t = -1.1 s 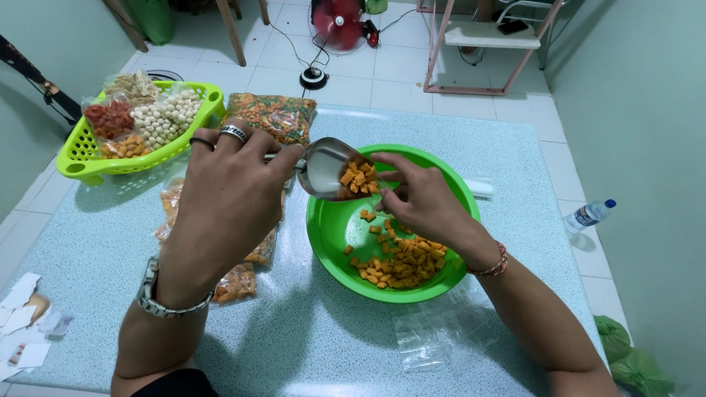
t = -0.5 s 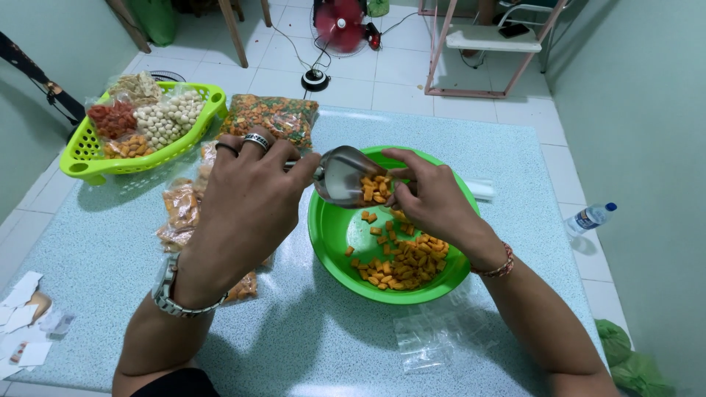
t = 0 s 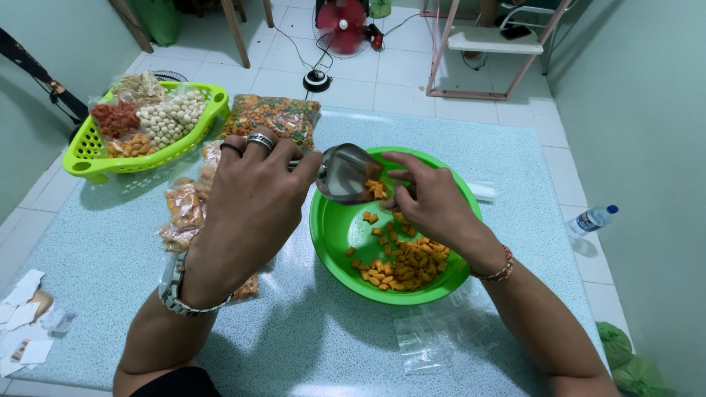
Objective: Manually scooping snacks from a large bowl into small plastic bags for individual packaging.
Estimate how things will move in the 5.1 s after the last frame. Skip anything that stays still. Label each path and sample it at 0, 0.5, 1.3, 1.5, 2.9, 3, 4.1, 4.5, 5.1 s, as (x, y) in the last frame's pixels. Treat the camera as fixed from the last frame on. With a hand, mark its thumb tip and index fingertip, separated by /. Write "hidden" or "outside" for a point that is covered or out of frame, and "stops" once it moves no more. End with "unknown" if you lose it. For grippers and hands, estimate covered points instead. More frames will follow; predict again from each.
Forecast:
metal scoop: (346, 173) (360, 170) (379, 211) (394, 216) (405, 236) stops
small clear plastic bag of orange snacks: (397, 214) (399, 212) (442, 180) (446, 189) (380, 191) (384, 187) (384, 206) (367, 221) (368, 223)
left hand: (293, 175)/(315, 154) (311, 172)/(326, 154) (332, 200)/(348, 194) (349, 208)/(362, 203) (378, 159)/(382, 163) (382, 164)/(384, 156) (382, 180)/(382, 158) (387, 193)/(378, 169) (380, 192)/(379, 161)
right hand: (397, 187)/(381, 157) (400, 182)/(387, 155) (476, 135)/(463, 119) (472, 143)/(455, 122) (370, 229)/(366, 172) (374, 221)/(367, 170) (381, 174)/(381, 226) (371, 217)/(371, 252) (376, 229)/(352, 253)

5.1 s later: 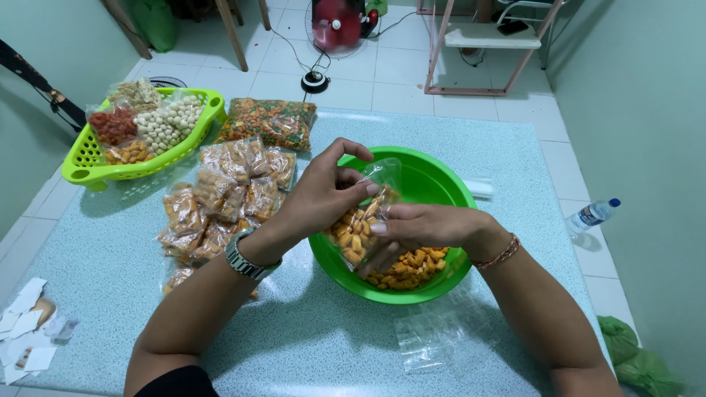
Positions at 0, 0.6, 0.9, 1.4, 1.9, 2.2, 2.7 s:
small clear plastic bag of orange snacks: (362, 221) (377, 189) (380, 181) (373, 194) (369, 211) (388, 202) (384, 232)
left hand: (373, 190)/(371, 159) (363, 162)/(349, 114) (381, 187)/(347, 111) (365, 176)/(375, 150) (367, 183)/(383, 169) (375, 191)/(376, 183) (375, 223)/(363, 212)
right hand: (369, 226)/(347, 251) (370, 227)/(358, 188) (378, 224)/(370, 188) (374, 213)/(362, 175) (394, 201)/(383, 176) (403, 169)/(390, 172) (396, 200)/(382, 200)

